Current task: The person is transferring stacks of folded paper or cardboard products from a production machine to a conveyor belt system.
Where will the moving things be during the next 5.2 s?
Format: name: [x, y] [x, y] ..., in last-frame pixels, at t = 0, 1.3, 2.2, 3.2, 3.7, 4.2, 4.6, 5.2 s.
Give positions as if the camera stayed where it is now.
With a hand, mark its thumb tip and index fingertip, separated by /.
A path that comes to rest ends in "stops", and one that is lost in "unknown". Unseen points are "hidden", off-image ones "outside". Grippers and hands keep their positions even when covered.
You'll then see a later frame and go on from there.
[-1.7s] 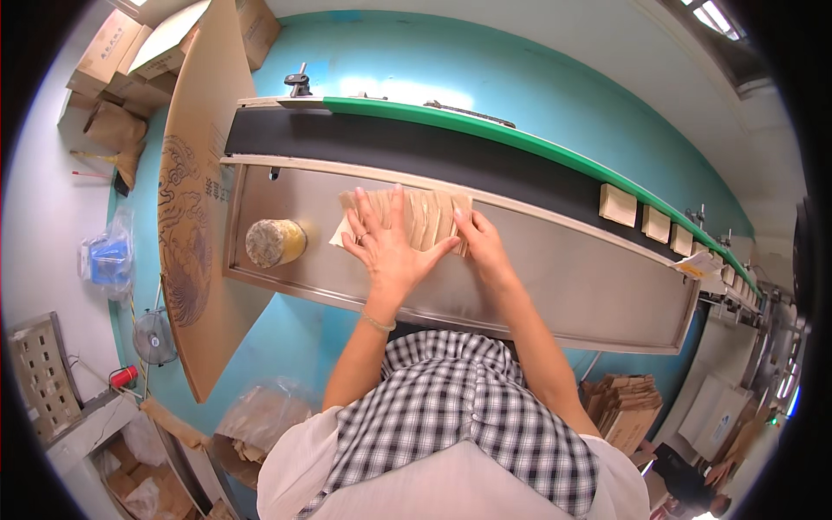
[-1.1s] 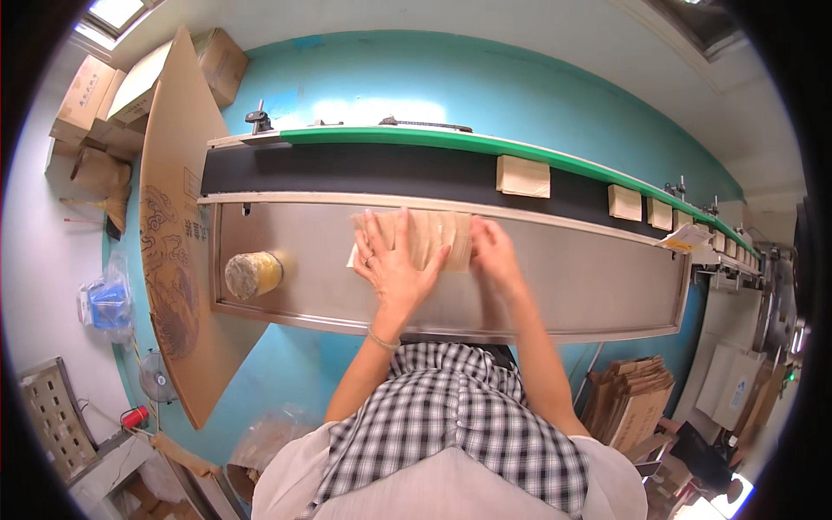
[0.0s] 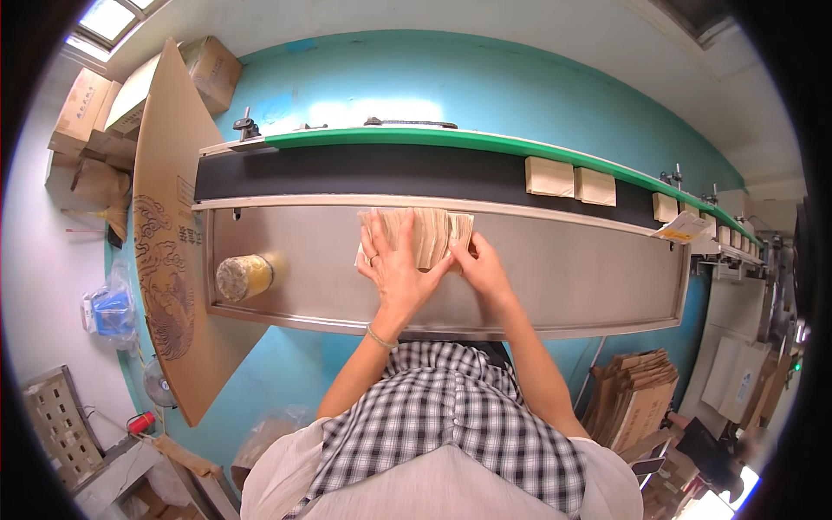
short row of folded brown napkins: [408, 238] [430, 240] [412, 240] [432, 242] [419, 240] [440, 239] stops
small stack of folded napkins: [462, 231] [583, 187] [583, 187] [583, 187] hidden hidden hidden hidden
small stack of folded napkins: hidden hidden [498, 183] [631, 197] stops
small stack of folded napkins: hidden hidden hidden hidden [465, 236] [625, 193] stops
small stack of folded napkins: hidden hidden hidden hidden hidden hidden [468, 229] [673, 236]
right hand: [453, 240]/[453, 238] [469, 216]/[467, 214] [499, 197]/[489, 202] [469, 219]/[467, 226] [465, 232]/[464, 233] [553, 203]/[555, 205] [457, 235]/[455, 237] [447, 232]/[448, 230]

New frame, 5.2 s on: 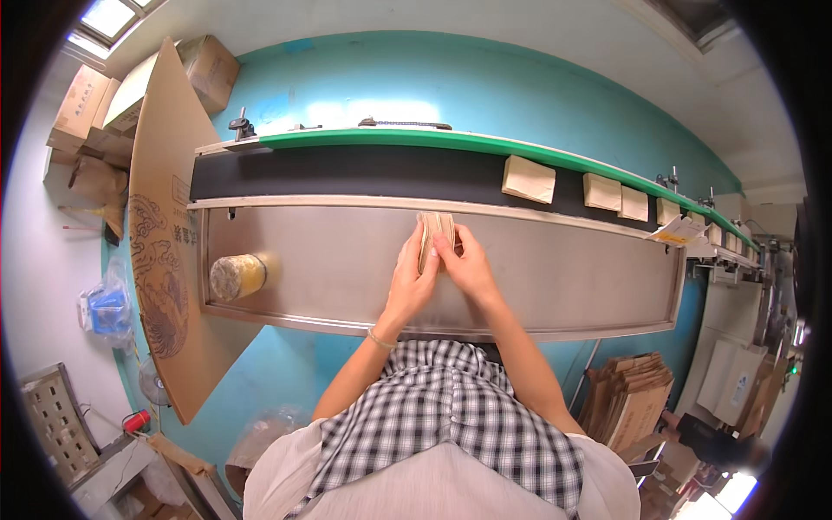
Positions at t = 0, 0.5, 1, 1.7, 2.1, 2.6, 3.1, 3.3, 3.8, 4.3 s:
short row of folded brown napkins: [428, 238] [437, 242] [576, 234] [576, 234] [576, 234] [576, 234] hidden hidden hidden hidden
small stack of folded napkins: [446, 233] [630, 238] [630, 238] [630, 238] [630, 238] [630, 238] hidden hidden hidden hidden
left hand: [441, 253]/[419, 224] [444, 266]/[425, 234] [446, 387]/[449, 360] [452, 389]/[450, 370] [423, 401]/[421, 392] [415, 406]/[409, 389] [423, 416]/[424, 401] [419, 454]/[425, 438] [386, 470]/[391, 452] [329, 490]/[327, 474]
right hand: [441, 233]/[442, 231] [467, 219]/[462, 228] [474, 215]/[476, 213] [415, 269]/[416, 267] [412, 278]/[413, 276] [418, 273]/[418, 271] [427, 226]/[426, 221] [424, 217]/[433, 216] [341, 275]/[343, 266] outside

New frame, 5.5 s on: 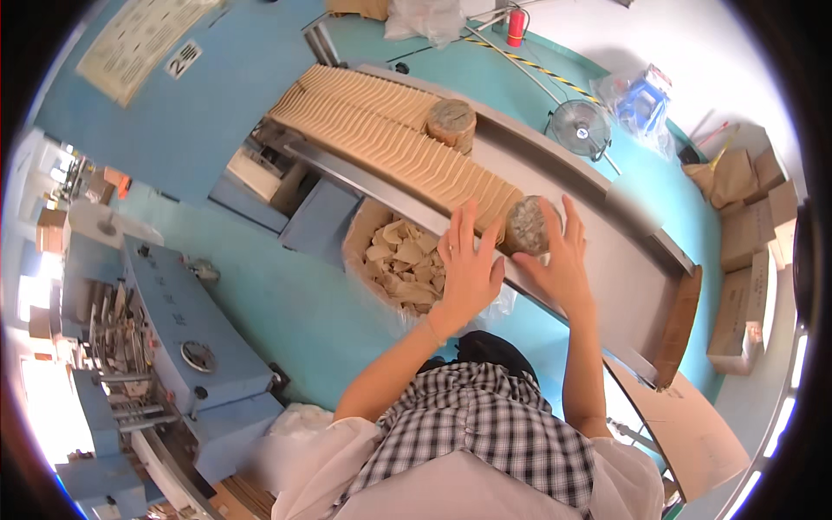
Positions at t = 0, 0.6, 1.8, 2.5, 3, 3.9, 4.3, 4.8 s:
long row of folded brown napkins: [429, 166] [435, 167] [431, 176] [476, 216] [595, 268] [558, 271] [551, 272] [548, 261]
tape-wrapped concrete cylinder weight: [530, 225] [570, 197] [570, 197] [570, 197] [570, 197] [483, 184] [418, 169] [409, 152]
left hand: [498, 268]/[501, 231] [433, 186]/[399, 158] [348, 144]/[326, 135] [405, 151]/[391, 148] [536, 242]/[530, 203] [550, 254]/[541, 213] [546, 254]/[535, 210] [550, 248]/[538, 206]
right hand: [524, 255]/[544, 205] [496, 253]/[521, 209] [488, 244]/[522, 200] [568, 255]/[572, 252] [647, 268]/[660, 236] [507, 221]/[455, 198] [443, 189]/[417, 145] [401, 171]/[376, 146]

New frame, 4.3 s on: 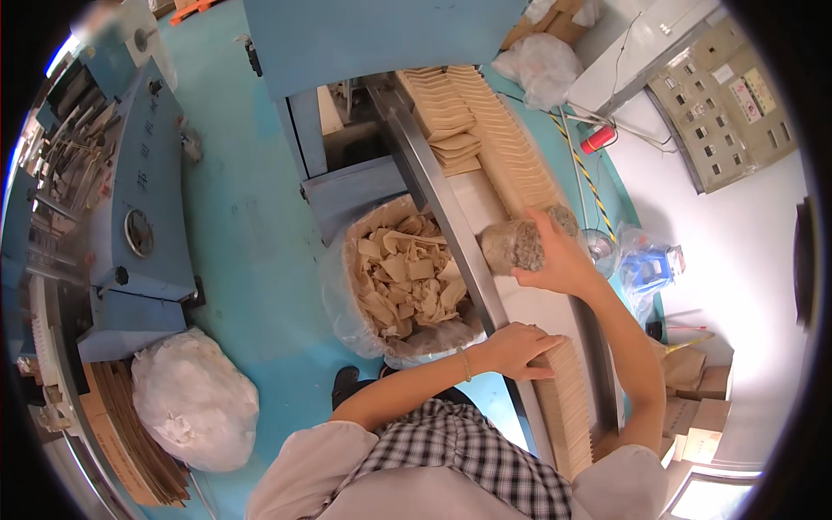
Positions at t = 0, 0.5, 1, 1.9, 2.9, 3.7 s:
long row of folded brown napkins: [567, 403] [564, 388] [560, 408] [564, 413] outside outside
tape-wrapped concrete cylinder weight: [514, 247] [500, 214] [470, 148] [470, 148] [470, 148] hidden
left hand: [550, 374]/[562, 335] [553, 370]/[564, 333] [542, 367]/[554, 337] [537, 397]/[568, 355] outside outside
right hand: [518, 277]/[522, 223] [484, 226]/[467, 177] [477, 263]/[479, 244] [549, 457]/[587, 443] outside outside

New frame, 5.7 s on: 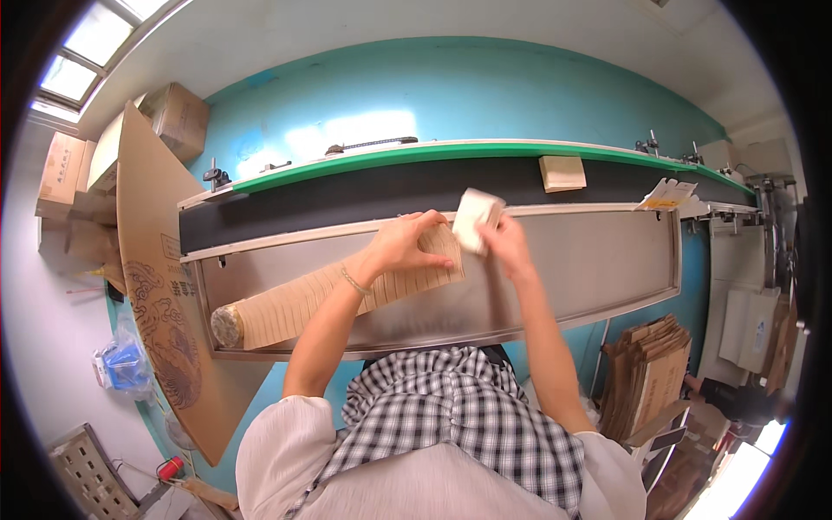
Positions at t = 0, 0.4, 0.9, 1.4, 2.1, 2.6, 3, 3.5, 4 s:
long row of folded brown napkins: [341, 291] [339, 292] [336, 294] [331, 294] [320, 298] [318, 299] [313, 301] [308, 298] [303, 294]
small stack of folded napkins: [476, 221] [616, 186] [616, 186] [616, 186] [616, 186] [616, 186] hidden hidden hidden
small stack of folded napkins: hidden [442, 247] [564, 188] [564, 188] [564, 188] [564, 188] [564, 188] hidden hidden
small stack of folded napkins: hidden hidden [408, 254] [518, 207] [518, 207] [518, 207] [518, 207] [518, 207] hidden
small stack of folded napkins: hidden hidden hidden hidden [371, 272] [447, 201] stops
small stack of folded napkins: hidden hidden hidden hidden hidden [345, 279] [356, 239] [501, 205] [501, 205]
small stack of folded napkins: hidden hidden hidden hidden hidden hidden hidden [368, 265] [530, 183]
left hand: [448, 265]/[442, 224] [441, 270]/[435, 222] [433, 273]/[426, 221] [427, 274]/[420, 225] [412, 279]/[406, 229] [405, 281]/[398, 234] [400, 282]/[392, 233] [388, 276]/[381, 225] [374, 287]/[359, 227]
right hand: [471, 229]/[470, 227] [458, 237]/[452, 237] [435, 243]/[439, 239] [437, 234]/[440, 231] [417, 252]/[421, 244] [412, 242]/[417, 239] [434, 218]/[429, 220] [403, 241]/[402, 242] [381, 241]/[388, 242]

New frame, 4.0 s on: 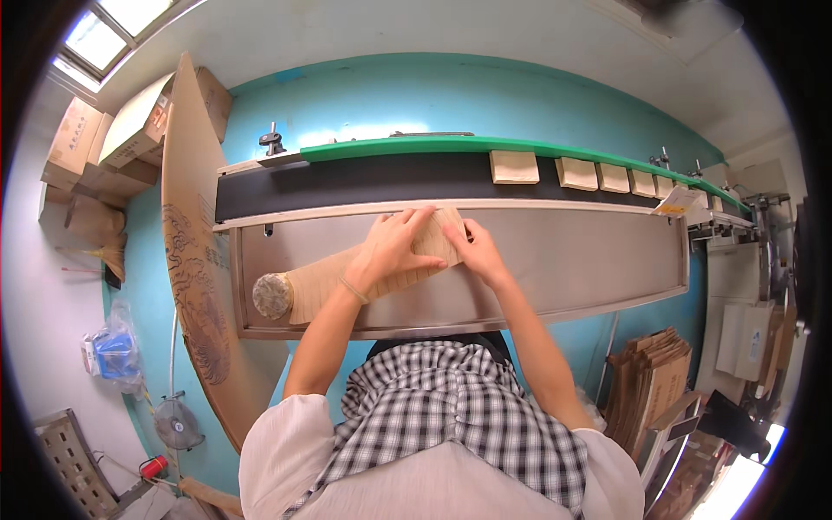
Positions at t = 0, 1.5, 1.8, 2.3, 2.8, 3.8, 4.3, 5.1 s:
long row of folded brown napkins: [364, 268] [364, 271] [361, 272] [358, 274] [355, 272] [346, 277] stops
small stack of folded napkins: [451, 231] [547, 152] [547, 152] [547, 152] [547, 152] [547, 152] hidden hidden
small stack of folded napkins: hidden [466, 169] [617, 169] [617, 169] [617, 169] [617, 169] [617, 169] hidden
small stack of folded napkins: hidden hidden [427, 204] [570, 159] stops
small stack of folded napkins: hidden hidden hidden hidden [438, 153] [553, 156] stops
small stack of folded napkins: hidden hidden hidden hidden hidden [408, 246] [437, 192] [509, 177]
left hand: [441, 264]/[430, 205] [435, 254]/[420, 217] [427, 258]/[416, 215] [425, 258]/[413, 221] [418, 263]/[407, 223] [403, 268]/[391, 226] [401, 270]/[387, 233] [317, 306]/[292, 316]
right hand: [448, 221]/[448, 226] [473, 200]/[468, 206] [433, 231]/[430, 234] [436, 219]/[435, 221] [459, 198]/[452, 207] [404, 242]/[404, 245] [441, 204]/[434, 212] [402, 255]/[404, 249]

